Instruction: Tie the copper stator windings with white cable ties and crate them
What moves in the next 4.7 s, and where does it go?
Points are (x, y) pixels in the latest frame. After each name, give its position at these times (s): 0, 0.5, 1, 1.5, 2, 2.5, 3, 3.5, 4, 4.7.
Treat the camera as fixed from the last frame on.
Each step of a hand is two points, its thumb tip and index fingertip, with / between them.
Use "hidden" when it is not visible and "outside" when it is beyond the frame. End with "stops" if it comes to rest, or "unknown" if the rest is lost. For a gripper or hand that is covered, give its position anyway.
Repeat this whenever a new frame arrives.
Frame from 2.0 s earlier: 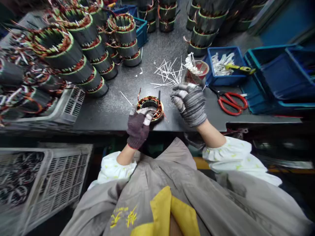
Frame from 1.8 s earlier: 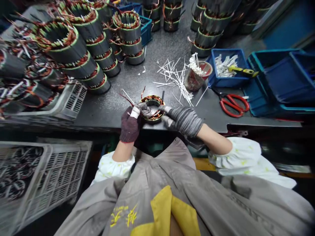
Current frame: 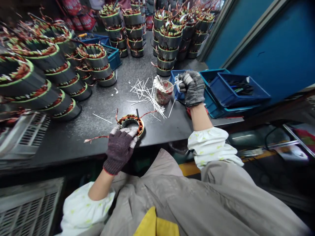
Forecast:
copper-wound stator: (130, 127) (132, 131) (132, 130) (131, 129) (131, 130) (131, 131) (130, 131) (140, 134) (133, 133) (130, 133)
white cable tie: (177, 84) (150, 136) (141, 138) (141, 137) (147, 138) (152, 139) (139, 138) hidden hidden hidden
left hand: (135, 138)/(137, 130) (136, 141)/(138, 134) (136, 135)/(134, 127) (138, 140)/(140, 133) (141, 141)/(142, 136) (140, 139)/(140, 134) (134, 142)/(134, 139) (138, 148)/(139, 141) (138, 148)/(141, 143) (136, 144)/(139, 136)
right hand: (182, 72)/(172, 75) (163, 156)/(157, 159) (144, 139)/(142, 138) (139, 139)/(141, 137) (150, 132)/(149, 136) (161, 122)/(153, 130) (143, 137)/(146, 142) (149, 135)/(145, 130) (138, 131)/(138, 131) (173, 89)/(173, 89)

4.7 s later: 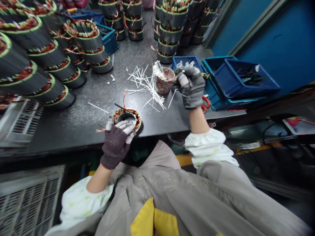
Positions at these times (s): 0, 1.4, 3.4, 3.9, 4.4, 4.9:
white cable tie: (173, 80) (137, 128) (135, 121) (150, 111) (145, 103) (144, 104)
right hand: (175, 76)/(175, 76) (140, 128)/(139, 128) (137, 119)/(134, 120) (134, 126)/(134, 126) (166, 78)/(165, 75) (175, 72)/(172, 73)

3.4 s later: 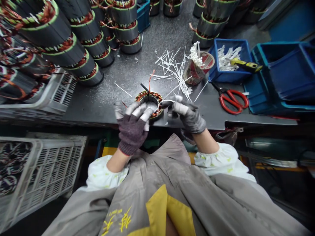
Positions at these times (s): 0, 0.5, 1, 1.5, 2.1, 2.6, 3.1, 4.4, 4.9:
yellow-handled screwdriver: (245, 65) (245, 65) (245, 65) (245, 65) (245, 65) (245, 65) (245, 65) (248, 54) (267, 61)
white cable tie: (159, 106) (175, 99) (172, 90) (170, 89) (171, 88) (171, 88) (171, 87) (174, 82) (171, 84)
white cable tie: hidden hidden hidden hidden (163, 122) (161, 121) (165, 116) hidden (265, 96)
left hand: (147, 120)/(152, 112) (143, 121)/(148, 117) (153, 119)/(156, 113) (153, 116)/(155, 109) (151, 115)/(154, 109) stops
right hand: (162, 104)/(157, 105) (157, 111)/(156, 112) (200, 63)/(199, 59) (217, 54)/(213, 55) (173, 136)/(165, 138) (171, 134)/(164, 138) (173, 126)/(165, 131) (241, 57)/(243, 64) (249, 73)/(251, 76)

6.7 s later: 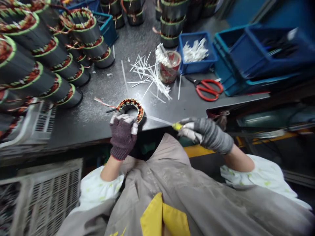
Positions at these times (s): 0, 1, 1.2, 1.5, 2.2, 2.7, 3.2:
yellow-handled screwdriver: (178, 127) (202, 57) stops
white cable tie: hidden (148, 131) (147, 130) (146, 130) (147, 128) (145, 128) (142, 118)
right hand: (181, 123)/(178, 123) (161, 148)/(153, 150) (159, 148)/(152, 150) (158, 148)/(151, 148) (160, 148)/(152, 149) (153, 141)/(146, 143) (142, 124)/(144, 121)

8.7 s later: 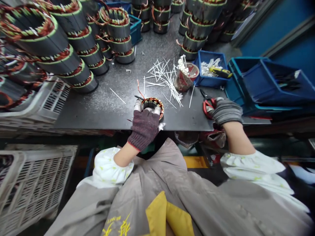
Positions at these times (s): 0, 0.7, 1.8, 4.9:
copper-wound stator: (151, 111) (89, 117) (122, 77) hidden
left hand: (161, 123)/(158, 112) (107, 120)/(99, 119) (128, 82)/(124, 85) (193, 29)/(187, 27)
right hand: (204, 106)/(212, 104) (112, 89)/(110, 86) (156, 119)/(147, 112) (210, 63)/(210, 68)

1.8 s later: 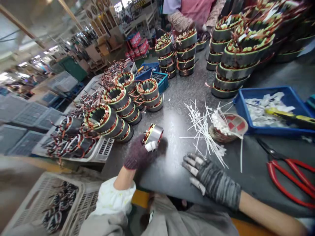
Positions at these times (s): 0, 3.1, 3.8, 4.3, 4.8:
yellow-handled screwdriver: (285, 118) hidden (257, 144) (236, 135) (236, 142)
stack of copper-wound stators: hidden (221, 68) (189, 99) (184, 103) (186, 101)
left hand: (159, 143)/(155, 141) (230, 77)/(220, 75) (192, 96)/(183, 99) (177, 97)/(174, 107) (178, 95)/(174, 105)
right hand: (192, 176)/(180, 164) (268, 107)/(271, 111) (263, 146)/(236, 140) (251, 147)/(229, 133) (240, 147)/(230, 135)

